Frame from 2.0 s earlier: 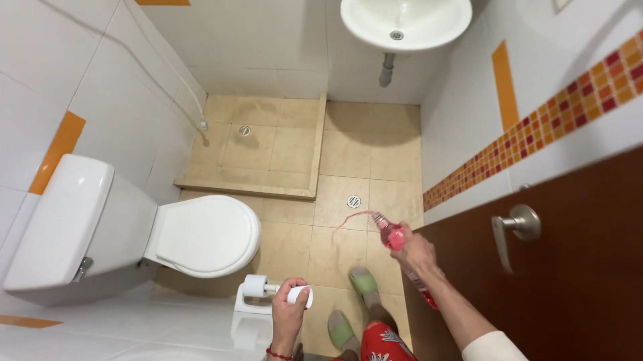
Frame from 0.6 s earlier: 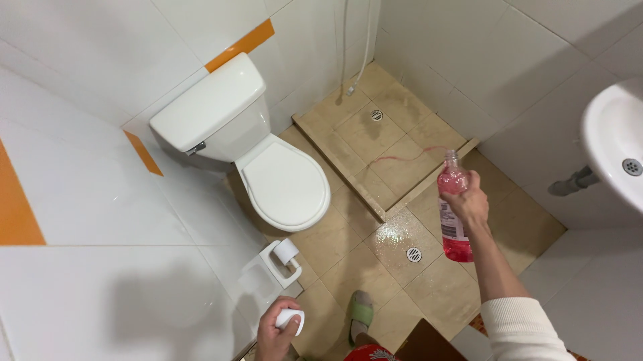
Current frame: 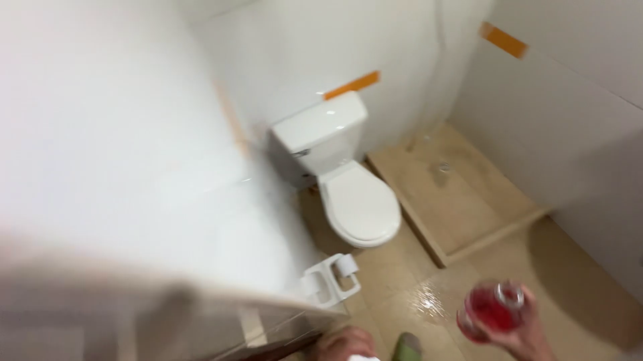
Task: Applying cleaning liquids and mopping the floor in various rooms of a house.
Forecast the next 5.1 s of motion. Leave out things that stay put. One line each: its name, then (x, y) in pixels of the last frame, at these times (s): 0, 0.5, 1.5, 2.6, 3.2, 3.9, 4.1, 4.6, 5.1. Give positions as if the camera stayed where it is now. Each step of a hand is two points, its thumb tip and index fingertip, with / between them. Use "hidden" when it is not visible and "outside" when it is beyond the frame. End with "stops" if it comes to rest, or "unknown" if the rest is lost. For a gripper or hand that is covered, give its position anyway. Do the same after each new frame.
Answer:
clear bottle of pink cleaner: (492, 311) outside outside outside (33, 105) (94, 42) (120, 21) (167, 6) outside
white bottle cap: (363, 358) (196, 360) outside outside hidden hidden hidden hidden hidden
left hand: outside/(370, 354) outside outside outside (14, 89)/(15, 87) (89, 22)/(90, 23) (106, 3)/(105, 3) outside outside
right hand: (474, 323)/(507, 288) outside outside outside (25, 115)/(36, 93) (89, 42)/(103, 29) (110, 27)/(125, 14) (163, 10)/outside outside

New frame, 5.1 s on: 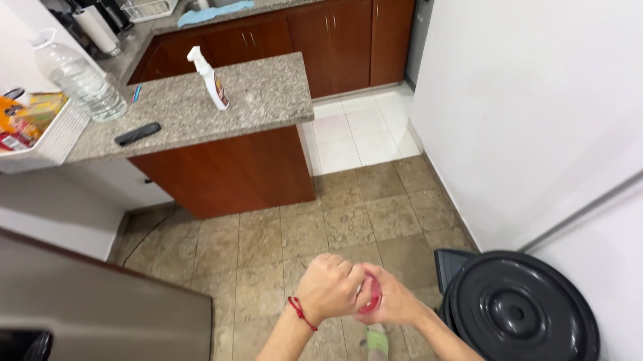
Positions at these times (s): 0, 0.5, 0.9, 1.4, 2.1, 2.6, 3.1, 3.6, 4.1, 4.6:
clear bottle of pink cleaner: (369, 296) (332, 138) (284, 69) (278, 58) hidden hidden hidden hidden hidden hidden
white bottle cap: hidden (323, 115) (275, 54) (265, 48) hidden hidden hidden hidden hidden hidden
left hand: (367, 281)/(350, 282) (331, 109)/(318, 117) (281, 50)/(271, 58) (270, 43)/(262, 48) (307, 7)/(304, 12) outside/(282, 2) outside/(264, 2) (231, 4)/(230, 8) outside outside
right hand: (359, 319)/(359, 267) (328, 165)/(340, 120) (325, 99)/(329, 81) (341, 51)/(342, 44) (344, 2)/(342, 0) outside outside outside outside outside

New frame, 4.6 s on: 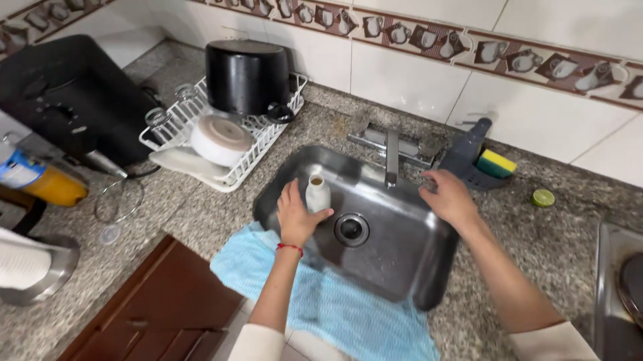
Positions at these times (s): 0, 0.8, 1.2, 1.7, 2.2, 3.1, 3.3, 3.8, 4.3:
white plastic bottle: (318, 196) (383, 216) (386, 205) stops
left hand: (331, 214)/(294, 179) (399, 214)/(390, 199) (402, 203)/(393, 191) (402, 204)/(392, 191) (401, 204)/(391, 187) stops
right hand: (421, 188)/(424, 173) (421, 154)/(427, 144) (423, 158)/(423, 142) stops

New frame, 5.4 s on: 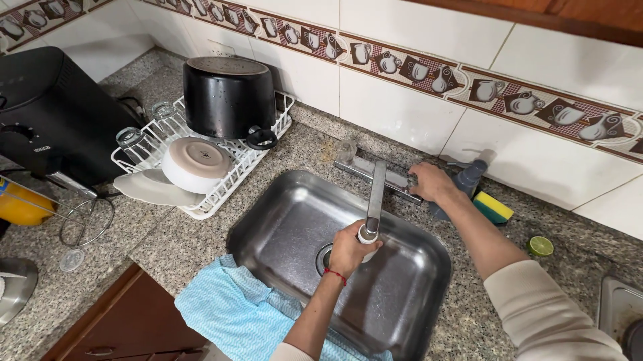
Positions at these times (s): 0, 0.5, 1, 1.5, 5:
white plastic bottle: (367, 245) (366, 246) (340, 257) (291, 287) outside
left hand: (382, 245)/(373, 224) (372, 244)/(373, 225) (354, 255)/(345, 233) (301, 293)/(289, 267) unknown
right hand: (410, 193)/(411, 173) (403, 187)/(418, 176) (360, 261)/(370, 236) (277, 316)/(296, 265) outside

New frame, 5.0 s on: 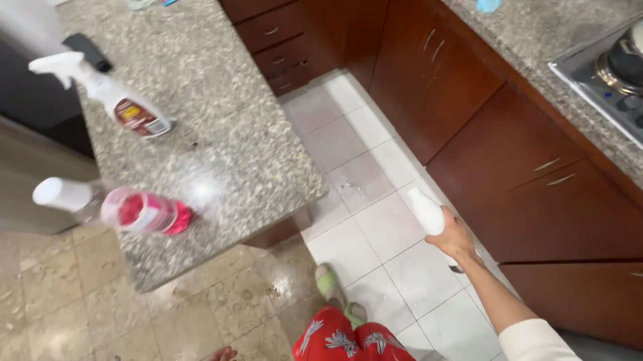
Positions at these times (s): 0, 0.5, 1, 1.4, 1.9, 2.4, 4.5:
white plastic bottle: (432, 223) (352, 287) (223, 312) (126, 299) (46, 277) outside outside
right hand: (429, 242)/(443, 208) (349, 308)/(360, 266) (229, 335)/(228, 291) (131, 317)/(129, 278) (50, 294)/(47, 261) outside outside

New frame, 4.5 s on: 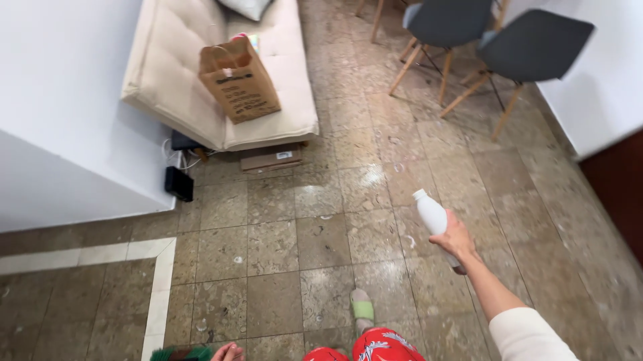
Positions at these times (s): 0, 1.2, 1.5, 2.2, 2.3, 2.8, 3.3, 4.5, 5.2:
white plastic bottle: (436, 223) (220, 212) (149, 223) (32, 233) (17, 238) outside outside outside outside
left hand: (236, 339)/(236, 336) outside outside outside outside outside outside unknown
right hand: (430, 239)/(444, 212) (232, 226)/(222, 199) (166, 232)/(150, 208) (51, 234)/(28, 221) (38, 239)/(14, 226) outside outside outside outside

